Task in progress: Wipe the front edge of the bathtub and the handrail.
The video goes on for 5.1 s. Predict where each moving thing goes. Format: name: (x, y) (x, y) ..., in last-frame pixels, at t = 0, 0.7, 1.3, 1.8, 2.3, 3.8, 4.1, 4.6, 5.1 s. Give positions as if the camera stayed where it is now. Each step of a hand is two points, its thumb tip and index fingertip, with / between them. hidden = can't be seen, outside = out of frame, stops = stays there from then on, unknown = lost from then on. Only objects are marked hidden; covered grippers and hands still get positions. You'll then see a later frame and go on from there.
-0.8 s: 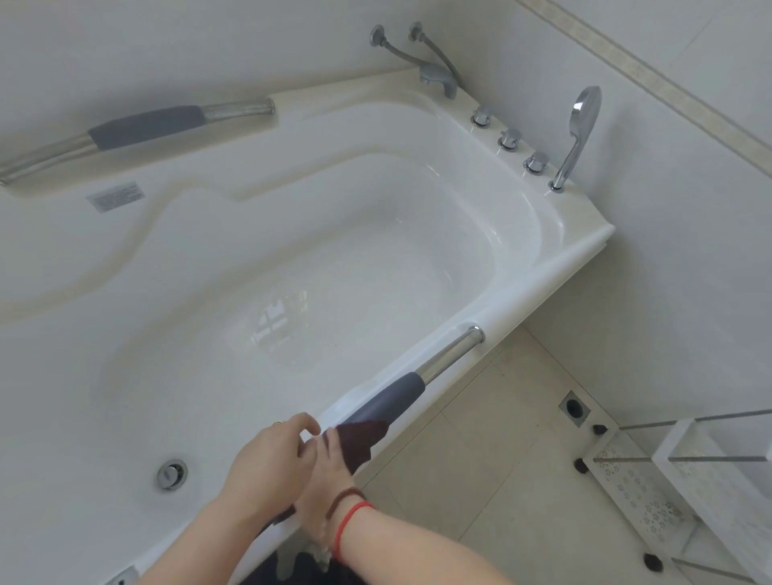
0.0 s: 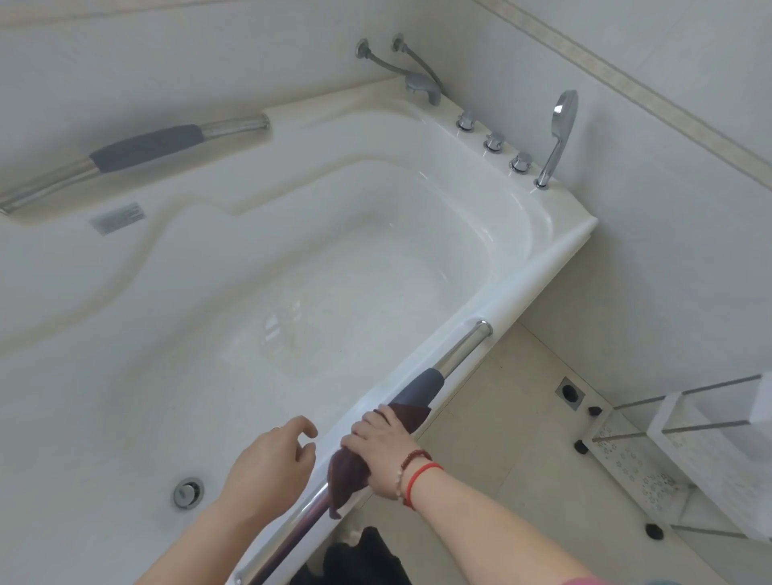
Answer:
dark brown cloth: (359, 464) (366, 455) (390, 427) (400, 416) (405, 413) (419, 403) (459, 363) (452, 362) (458, 372)
left hand: (308, 429)/(318, 417) (286, 426)/(295, 422) (374, 382)/(377, 379) (373, 389)/(377, 386) (376, 393)/(380, 390) (418, 362)/(418, 358) (427, 359)/(427, 355) (420, 362)/(419, 357) (397, 357)/(401, 354)
right hand: (370, 463)/(345, 436) (365, 466)/(349, 432) (396, 433)/(376, 406) (406, 424)/(384, 393) (409, 419)/(392, 386) (418, 409)/(406, 379) (440, 387)/(430, 356) (439, 388)/(424, 360) (456, 367)/(443, 346)

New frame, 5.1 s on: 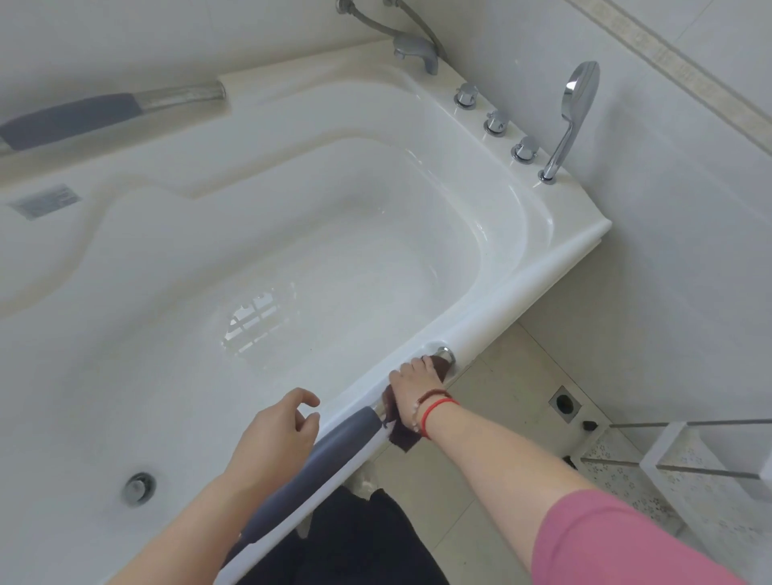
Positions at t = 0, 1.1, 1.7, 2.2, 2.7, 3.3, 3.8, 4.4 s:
dark brown cloth: (408, 408) (419, 389) (427, 393) (481, 287) (632, 169) (653, 98) (588, 104) outside
left hand: (312, 404)/(320, 399) (406, 336)/(411, 334) (431, 329)/(433, 326) (481, 255)/(476, 254) (617, 105)/(685, 95) outside/(673, 9) (566, 72)/(547, 85) outside
right hand: (405, 403)/(396, 374) (428, 388)/(414, 371) (442, 393)/(430, 384) (492, 286)/(465, 264) (641, 133)/(589, 121) (685, 23)/(702, 13) (605, 67)/(618, 56) (679, 23)/(686, 10)

